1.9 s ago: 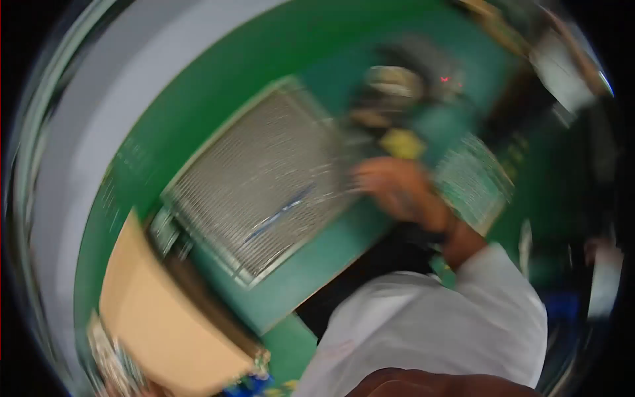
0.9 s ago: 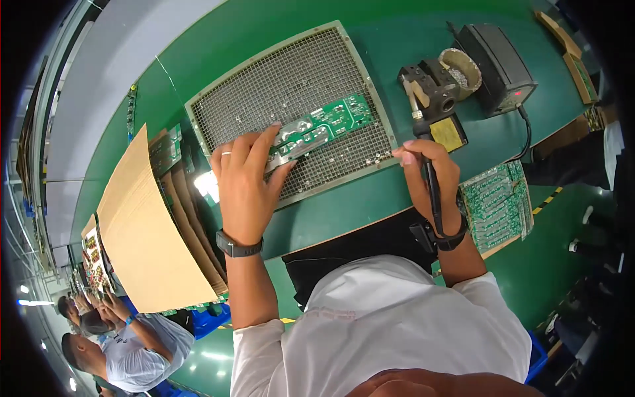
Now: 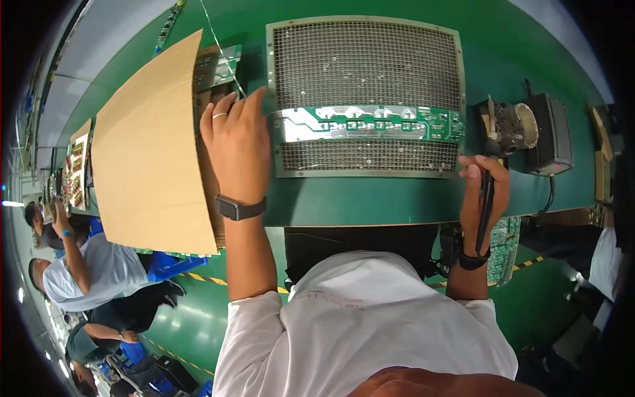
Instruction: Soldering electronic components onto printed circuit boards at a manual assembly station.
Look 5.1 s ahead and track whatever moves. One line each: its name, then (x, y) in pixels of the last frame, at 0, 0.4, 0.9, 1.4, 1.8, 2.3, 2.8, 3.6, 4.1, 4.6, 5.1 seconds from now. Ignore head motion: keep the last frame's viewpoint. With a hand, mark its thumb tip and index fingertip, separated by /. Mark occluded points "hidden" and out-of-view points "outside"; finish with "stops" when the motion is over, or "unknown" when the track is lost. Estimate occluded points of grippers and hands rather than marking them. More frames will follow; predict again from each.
black-handled soldering iron: (489, 171) (488, 169) (464, 168) (457, 198) (454, 191) (457, 192) (529, 164) (464, 174) (464, 189) (486, 188) (486, 189)
thin silver solder wire: (223, 55) (195, 83) (271, 83) (275, 86) (275, 87) (268, 89) (265, 73) (335, 41) (358, 68) (318, 69) (351, 66)
left hand: (256, 114)/(260, 94) (230, 121)/(230, 112) (323, 148)/(326, 144) (330, 150)/(326, 151) (328, 148)/(326, 148) (322, 148)/(319, 150) (321, 142)/(312, 141) (394, 164)/(385, 156) (396, 193)/(403, 181) (372, 161)/(377, 154) (392, 153)/(397, 148)
right hand: (473, 168)/(479, 157) (473, 176)/(478, 163) (457, 182)/(473, 162) (461, 219)/(468, 199) (458, 210)/(465, 193) (462, 212)/(469, 194) (519, 163)/(533, 159) (444, 200)/(455, 192) (441, 218)/(450, 209) (475, 206)/(485, 194) (496, 216)/(494, 198)

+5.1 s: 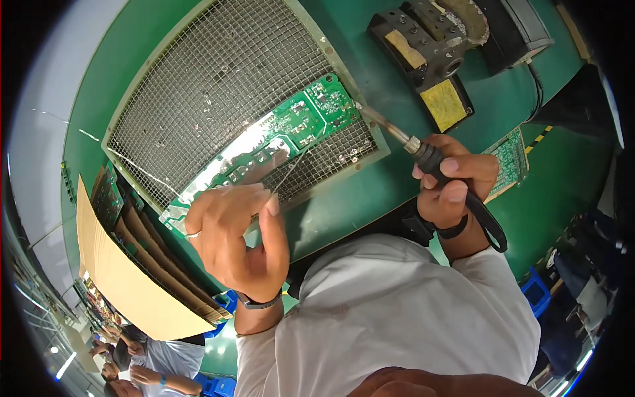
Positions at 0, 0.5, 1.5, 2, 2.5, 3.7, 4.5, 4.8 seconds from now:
black-handled soldering iron: (431, 161) (430, 160) (433, 155) (436, 153) (493, 80) (393, 164) (367, 171) (362, 171)
long green circuit board: (263, 147) (263, 147) (262, 147) (259, 148) (256, 152) (255, 152) (245, 158) (246, 157)
thin silver solder wire: (144, 172) (158, 155) (167, 113) (175, 115) (169, 112) (169, 131) (168, 141) (168, 139)
left hand: (268, 197)/(263, 198) (281, 196)/(279, 192) (272, 161)/(263, 157) (260, 184)/(253, 181) (254, 190)/(252, 189) (241, 195)/(234, 203) (247, 184)/(233, 196) (245, 183)/(234, 197)
right hand: (455, 205)/(451, 165) (449, 207)/(448, 166) (454, 199)/(452, 161) (459, 195)/(453, 156) (489, 81)/(501, 67) (424, 196)/(419, 153) (387, 202)/(394, 153) (375, 207)/(392, 160)

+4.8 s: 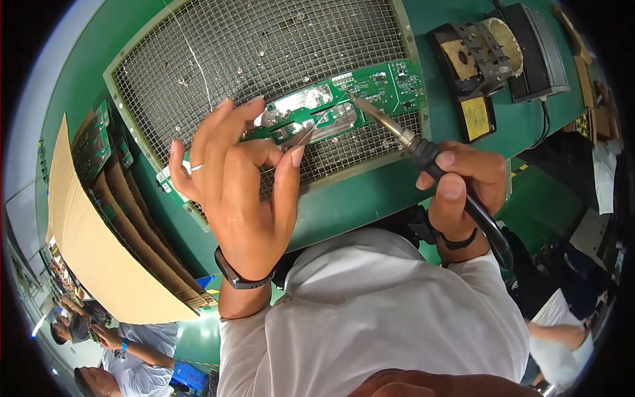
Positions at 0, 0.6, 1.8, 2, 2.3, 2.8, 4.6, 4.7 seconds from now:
black-handled soldering iron: (428, 157) (429, 157) (408, 180) (387, 181) (384, 183) (361, 192) (460, 136) (459, 137)
long green circuit board: (296, 116) (296, 116) (282, 124) (279, 126) (280, 128) (280, 128) (437, 235) (438, 234)
thin silver solder wire: (203, 74) (184, 100) (155, 156) (156, 160) (139, 153) (127, 184) (56, 104) (56, 104)
left hand: (285, 148)/(270, 160) (264, 162)/(250, 172) (233, 198)/(226, 196) (232, 197)/(223, 196) (225, 213)/(217, 213) (221, 222)/(210, 217) (420, 390)/outside (420, 388)/outside
right hand: (444, 191)/(450, 153) (431, 176)/(443, 159) (431, 213)/(433, 174) (416, 221)/(414, 173) (411, 226)/(412, 175) (387, 237)/(390, 183) (441, 128)/(461, 114) (441, 129)/(461, 115)

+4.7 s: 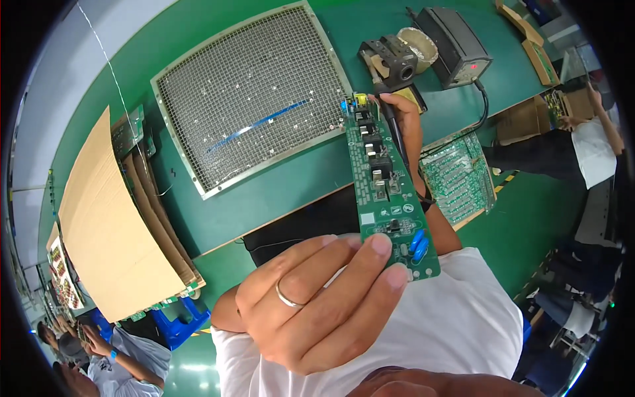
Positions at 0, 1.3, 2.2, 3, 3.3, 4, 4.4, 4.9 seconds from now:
black-handled soldering iron: (388, 114) (372, 101) (351, 87) (347, 91) (346, 93) (354, 87) (349, 86) (332, 85)
long green circuit board: (383, 182) (267, 153) (312, 142) (303, 137) (307, 138) (308, 136) (276, 208) (373, 219)
left hand: (378, 279)/(384, 267) (166, 225)/(160, 222) (188, 197)/(195, 184) (188, 200)/(188, 191) (187, 200)/(186, 191) (189, 203)/(189, 196) (185, 312)/(160, 305) (368, 342)/(379, 340)
right hand: (374, 112)/(383, 97) (363, 122)/(367, 97) (351, 156)/(350, 97) (341, 143)/(346, 102) (336, 153)/(346, 106) (359, 143)/(358, 92) (349, 134)/(346, 85) (345, 100)/(325, 82)

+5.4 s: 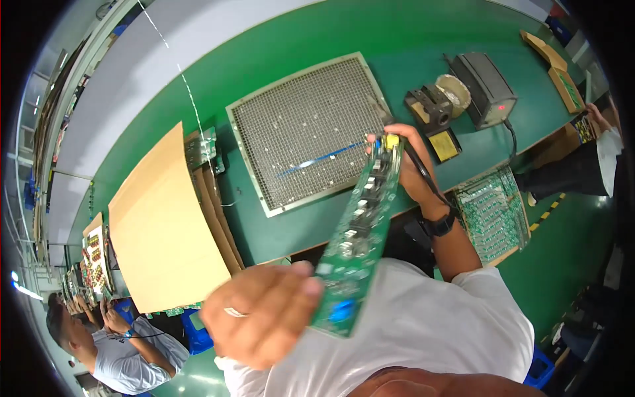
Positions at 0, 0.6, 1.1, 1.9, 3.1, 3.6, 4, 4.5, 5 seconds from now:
black-handled soldering iron: (399, 134) (472, 129) (482, 150) (490, 144) (476, 146) (476, 146) (474, 147) (468, 147) (469, 150)
long green circuit board: (362, 228) (127, 126) (164, 98) (158, 126) (135, 141) stops
large brown cardboard sheet: (164, 233) (164, 233) (164, 233) (164, 233) (159, 237) (62, 231) (23, 245) hidden hidden
left hand: (312, 293)/(307, 282) (120, 144)/(116, 142) (158, 106)/(153, 109) (165, 144)/(158, 142) (207, 238)/(185, 219) (72, 311)/(45, 284) unknown
right hand: (388, 155)/(388, 132) (466, 128)/(466, 116) (473, 155)/(475, 148) (488, 148)/(489, 147) (471, 143)/(470, 136) (471, 141)/(469, 133) (469, 142)/(467, 134) (464, 146)/(461, 140) (463, 148)/(460, 145)

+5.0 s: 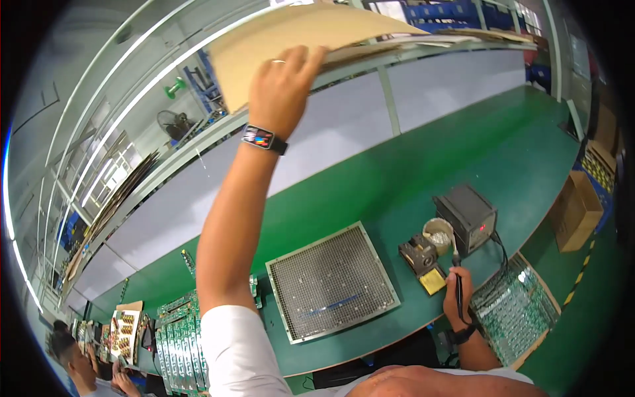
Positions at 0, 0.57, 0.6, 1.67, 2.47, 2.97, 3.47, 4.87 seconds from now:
black-handled soldering iron: (457, 274) (457, 271) (457, 270) (466, 270) (462, 266) (467, 267) (467, 265) (377, 273)
large brown cardboard sheet: (298, 40) (325, 62) (326, 62) hidden hidden hidden hidden hidden
long green circuit board: (236, 349) (236, 349) (236, 349) (236, 349) (236, 349) (236, 346) (246, 338) (319, 298)
left hand: (297, 70)/(318, 50) (315, 70)/(330, 54) (315, 69)/(330, 54) (223, 212)/(239, 198) (256, 367)/(233, 355) (257, 365)/(235, 352) (255, 361)/(246, 346) (310, 323)/(313, 302)
right hand: (451, 275)/(450, 272) (451, 277)/(451, 275) (452, 277)/(452, 275) (459, 274)/(459, 268) (457, 267)/(457, 260) (460, 264)/(460, 257) (462, 266)/(463, 258) (381, 294)/(369, 276)

